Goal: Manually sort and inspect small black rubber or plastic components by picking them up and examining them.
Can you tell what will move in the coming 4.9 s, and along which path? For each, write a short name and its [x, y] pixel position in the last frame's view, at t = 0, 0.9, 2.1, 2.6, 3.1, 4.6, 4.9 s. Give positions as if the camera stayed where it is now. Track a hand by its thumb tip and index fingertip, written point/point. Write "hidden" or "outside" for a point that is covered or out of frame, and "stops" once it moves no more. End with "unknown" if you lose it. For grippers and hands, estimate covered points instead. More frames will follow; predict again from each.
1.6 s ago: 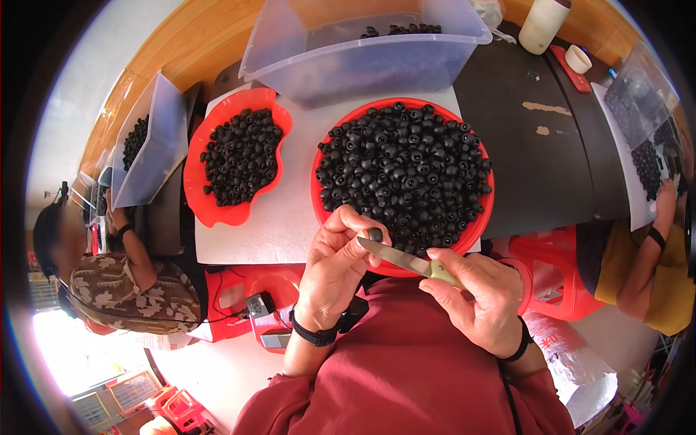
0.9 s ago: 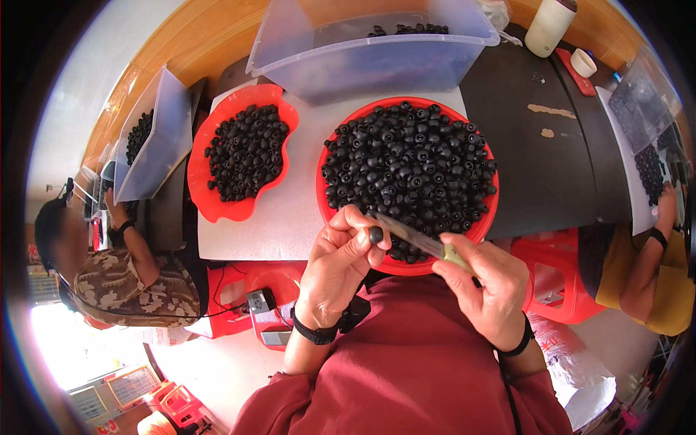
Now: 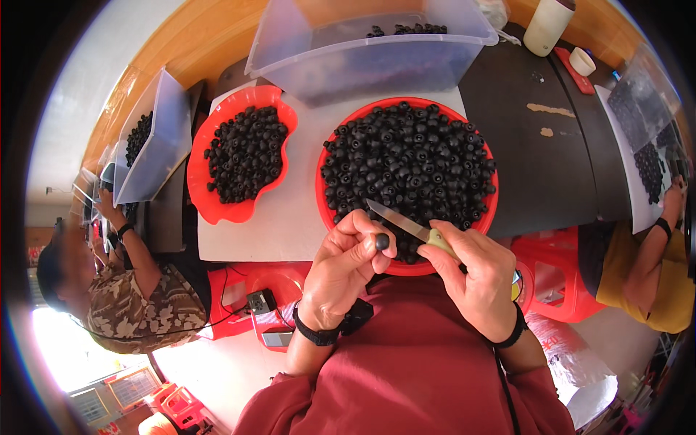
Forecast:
small knife with pale green handle: [422, 233] [430, 261] [549, 172] [542, 174] [530, 177] [469, 221] [412, 228]
left hand: [371, 238]/[370, 237] [375, 230]/[372, 230] [348, 229]/[343, 226] [342, 232]/[341, 227] [393, 194]/[408, 175] [372, 217]/[394, 202] [367, 217]/[385, 213]
right hand: [423, 252]/[439, 224] [424, 281]/[438, 255] [552, 179]/[538, 172] [536, 182]/[532, 172] [525, 186]/[523, 178] [471, 230]/[470, 212] [413, 247]/[417, 217]

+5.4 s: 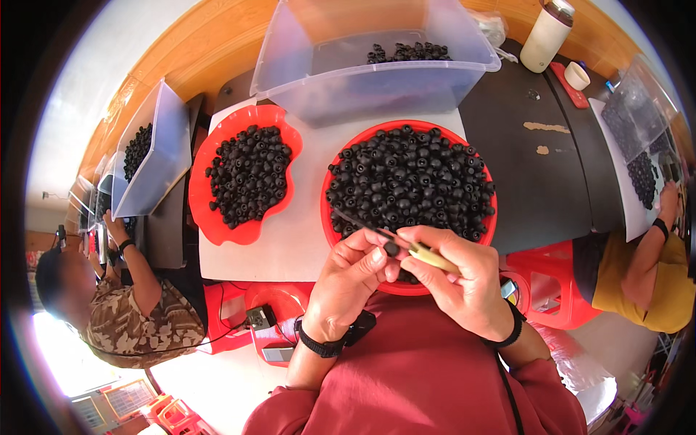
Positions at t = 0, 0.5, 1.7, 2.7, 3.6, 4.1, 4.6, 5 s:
small knife with pale green handle: [400, 243] [416, 268] [422, 229] [429, 271] [451, 249] [476, 237] [472, 242] [432, 272]
small black rubber component: [391, 248] [387, 245] [400, 248] [386, 245] [355, 240] hidden hidden hidden
left hand: [378, 250]/[389, 240] [373, 249]/[375, 240] [390, 250]/[390, 248] [375, 247]/[374, 242] [333, 239]/[333, 235] [413, 239]/[413, 221] [395, 248]/[392, 226] [367, 241]/[377, 232]
right hand: [407, 266]/[409, 234] [417, 286]/[429, 253] [424, 247]/[437, 220] [431, 288]/[442, 255] [458, 260]/[462, 243] [480, 251]/[486, 234] [474, 255]/[481, 238] [432, 287]/[440, 255]

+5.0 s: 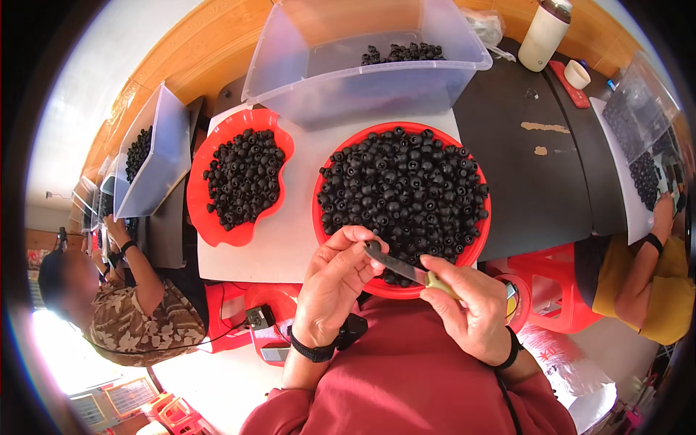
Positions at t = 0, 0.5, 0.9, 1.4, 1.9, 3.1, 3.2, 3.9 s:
small knife with pale green handle: [421, 276] [411, 278] [407, 279] [411, 276] [430, 247] [423, 277] [424, 276] [431, 271]
small black rubber component: [373, 247] [384, 255] [385, 254] [383, 254] [386, 261] [385, 251] [385, 250] [387, 260]
left hand: [355, 244]/[365, 235] [363, 257]/[374, 242] [363, 260]/[376, 244] [367, 265]/[372, 246] [378, 268]/[381, 250] [373, 258]/[374, 245] [373, 260]/[375, 246] [376, 262]/[375, 253]
right hand: [420, 291]/[429, 259] [411, 295]/[420, 260] [408, 297]/[418, 261] [414, 293]/[425, 259] [427, 266]/[439, 235] [423, 293]/[435, 259] [425, 290]/[436, 257] [427, 288]/[440, 255]

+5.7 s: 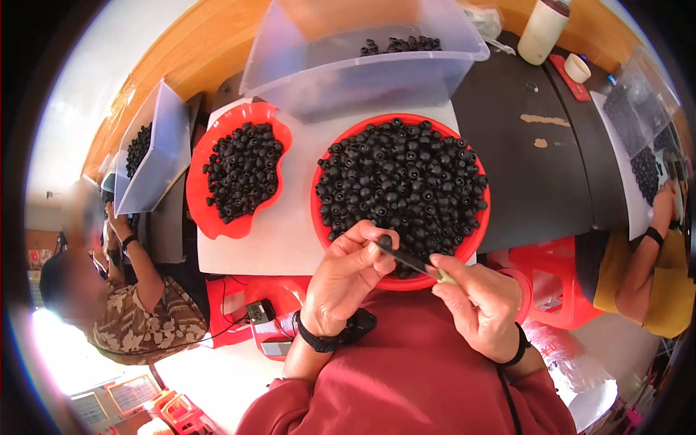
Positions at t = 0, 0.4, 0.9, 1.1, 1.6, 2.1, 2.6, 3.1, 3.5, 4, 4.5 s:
small knife with pale green handle: [428, 270] [468, 249] [472, 235] [469, 240] [439, 255] [409, 262] [410, 261] [413, 223] [409, 266] stops
small black rubber component: [384, 241] [332, 222] hidden hidden hidden hidden hidden hidden hidden hidden hidden
small black rubber component: hidden hidden hidden hidden [373, 230] [368, 231] [369, 236] [383, 256] [373, 237] stops
left hand: [372, 246]/[379, 232] [323, 230]/[315, 221] [385, 223]/[384, 209] [385, 225]/[385, 211] [357, 225]/[380, 218] [354, 229]/[367, 229] [357, 237]/[360, 234] [365, 243]/[372, 244] [361, 235]/[365, 233] stops
right hand: [427, 290]/[435, 261] [472, 265]/[470, 247] [477, 253]/[476, 238] [476, 256]/[475, 241] [442, 268]/[448, 245] [409, 280]/[423, 246] [410, 279]/[424, 244] [413, 244]/[426, 216] [410, 282]/[424, 246] [411, 284]/[425, 249] [416, 283]/[428, 249]

